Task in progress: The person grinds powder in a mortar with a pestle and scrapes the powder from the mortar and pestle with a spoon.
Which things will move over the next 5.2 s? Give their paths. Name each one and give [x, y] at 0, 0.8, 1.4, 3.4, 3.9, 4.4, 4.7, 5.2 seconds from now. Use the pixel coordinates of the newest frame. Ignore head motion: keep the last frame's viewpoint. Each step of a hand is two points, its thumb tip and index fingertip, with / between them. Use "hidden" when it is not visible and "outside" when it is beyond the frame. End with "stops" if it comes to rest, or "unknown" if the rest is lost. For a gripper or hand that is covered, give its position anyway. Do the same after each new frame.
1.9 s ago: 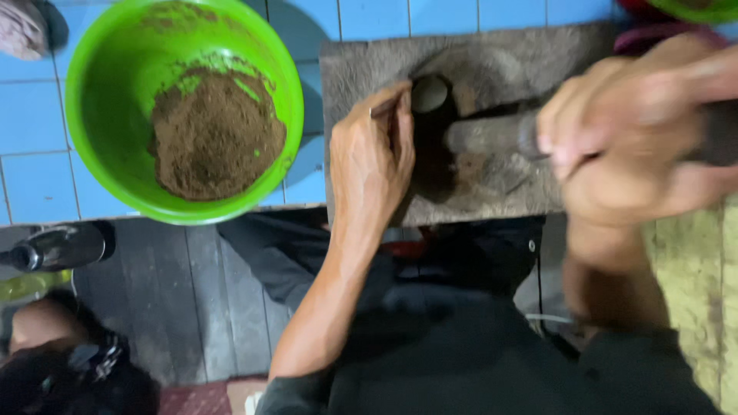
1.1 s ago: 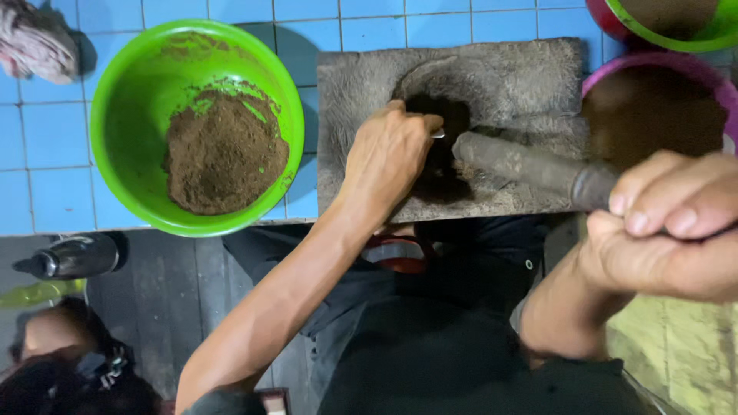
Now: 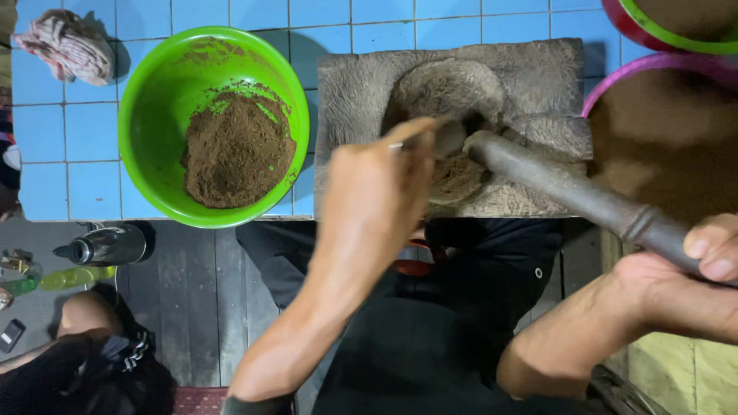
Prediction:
long dark pestle: [594, 202] [594, 205] [591, 194] hidden hidden hidden [589, 187] [591, 173]
metal spoon: [429, 139] [433, 146] [424, 123] [412, 140] [428, 86] [445, 132] [441, 101] [431, 116]
left hand: [427, 142]/[438, 124] [427, 158]/[439, 139] [407, 128]/[409, 134] [403, 135]/[398, 157] [411, 94]/[417, 103] [431, 152]/[431, 148] [430, 107]/[429, 118] [419, 129]/[419, 140]

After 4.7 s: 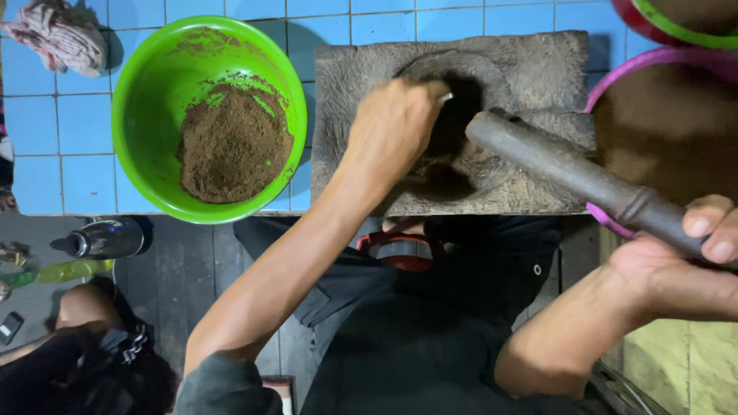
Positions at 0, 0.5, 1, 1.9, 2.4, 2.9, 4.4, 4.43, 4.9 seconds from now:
long dark pestle: [594, 187] [600, 175] [504, 101] [506, 137] [526, 95] [530, 127] [485, 173] [500, 175] [522, 165]
metal spoon: [444, 98] [434, 113] [412, 97] [425, 102] [421, 101] [420, 103] [405, 103] [404, 102] [404, 94]
left hand: [433, 104]/[432, 115] [421, 126]/[421, 138] [418, 107]/[433, 94] [424, 104]/[441, 95] [424, 104]/[433, 94] [416, 105]/[432, 90] [408, 98]/[418, 94] [408, 99]/[419, 95] [407, 96]/[415, 87]
right hand: outside/[733, 265] outside [496, 28]/[519, 68] [548, 85]/[564, 133] [496, 42]/[513, 83] [665, 132]/[635, 136] [531, 176]/[549, 170] [537, 193]/[572, 191] [534, 187]/[595, 200]

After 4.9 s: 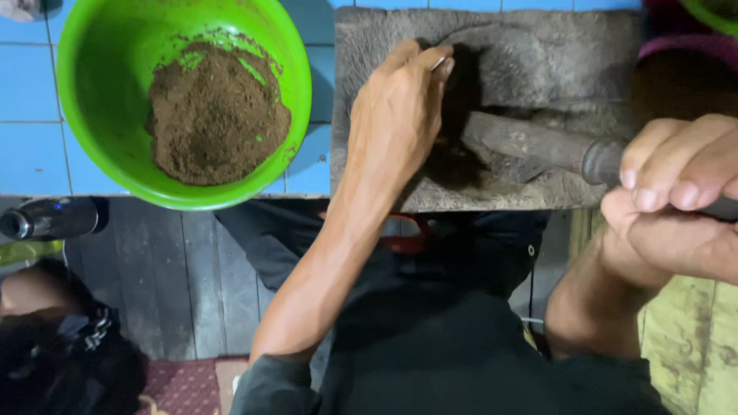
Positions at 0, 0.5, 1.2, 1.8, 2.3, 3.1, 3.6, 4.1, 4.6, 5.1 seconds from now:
long dark pestle: [577, 154] [592, 176] [608, 198] [604, 195] [624, 185] [538, 134] [618, 143] [593, 151] [582, 129] [590, 139]
metal spoon: [437, 65] [463, 88] [488, 122] [446, 153] [458, 104] [437, 79] [435, 83] hidden hidden hidden
left hand: [444, 67]/[449, 57] [460, 86]/[455, 90] [486, 125]/[467, 147] [446, 146]/[442, 155] [457, 105]/[449, 118] [441, 78]/[431, 109] [442, 85]/[439, 106] [440, 84]/[433, 112] [440, 85]/[431, 114] [449, 85]/[455, 85]

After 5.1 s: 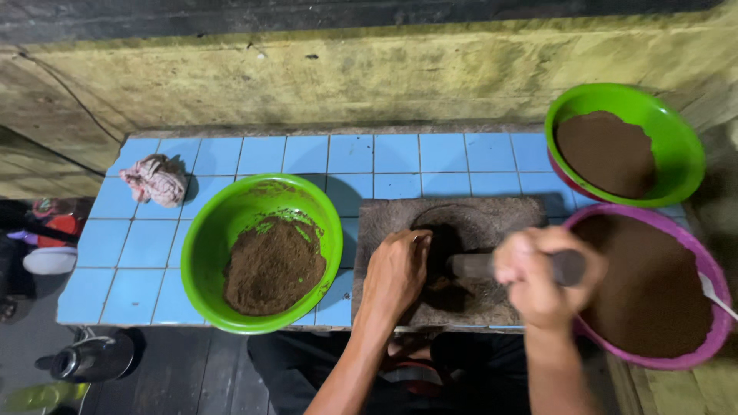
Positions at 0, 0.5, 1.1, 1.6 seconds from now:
long dark pestle: [490, 265] [505, 269] [567, 308] [586, 319]
metal spoon: hidden [418, 235] [444, 221] [460, 266]
left hand: [425, 239]/[431, 239] [427, 241]/[434, 238] [444, 222]/[441, 235] [464, 266]/[451, 282]
right hand: [515, 240]/[519, 268] [541, 256]/[545, 286] [618, 373]/[664, 368] outside/[685, 408]

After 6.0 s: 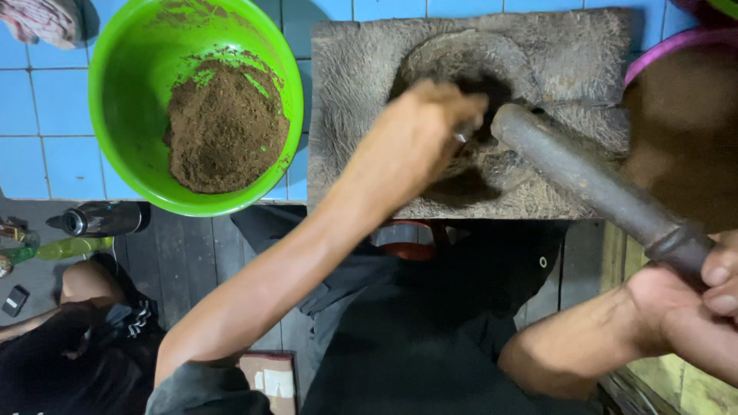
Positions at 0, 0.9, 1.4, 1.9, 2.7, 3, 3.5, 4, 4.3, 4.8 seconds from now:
long dark pestle: [623, 204] [618, 201] [616, 200] [621, 201] [552, 145] [537, 153] [601, 158] [606, 163] [619, 161] [623, 164]
metal spoon: [461, 137] [440, 117] [450, 146] [426, 117] [405, 99] [402, 91] [406, 106] [361, 108] [426, 123] [436, 132]
left hand: [431, 123]/[480, 106] [416, 125]/[443, 96] [444, 153]/[445, 157] [433, 107]/[440, 88] [408, 112]/[407, 120] [407, 88]/[392, 130] [402, 93]/[389, 117] [324, 109]/[356, 98] [414, 124]/[431, 117] [425, 132]/[435, 118]
right hand: outside/[723, 319] outside/[721, 319] outside/[716, 319] [678, 252]/[695, 305] outside/[693, 184] [672, 114]/[667, 148] outside outside outside outside

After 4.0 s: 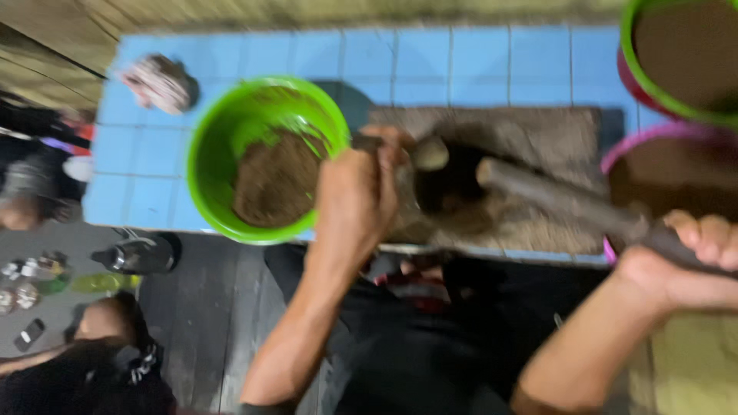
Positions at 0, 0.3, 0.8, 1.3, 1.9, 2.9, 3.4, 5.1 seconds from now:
long dark pestle: [600, 218] [607, 214] [610, 215] [605, 215] [610, 217] [606, 216] [605, 214] [609, 205]
metal spoon: [409, 150] [452, 163] [460, 165] [461, 168] [462, 190] [455, 143] [476, 122] [442, 119]
left hand: [386, 148]/[406, 144] [445, 162]/[456, 161] [453, 163]/[459, 158] [453, 168]/[464, 165] [468, 178]/[482, 173] [453, 141]/[464, 141] [471, 136]/[473, 149] [443, 117]/[428, 136]
right hand: outside/[733, 269] outside outside outside outside outside/[732, 272] outside [648, 214]/[660, 233]

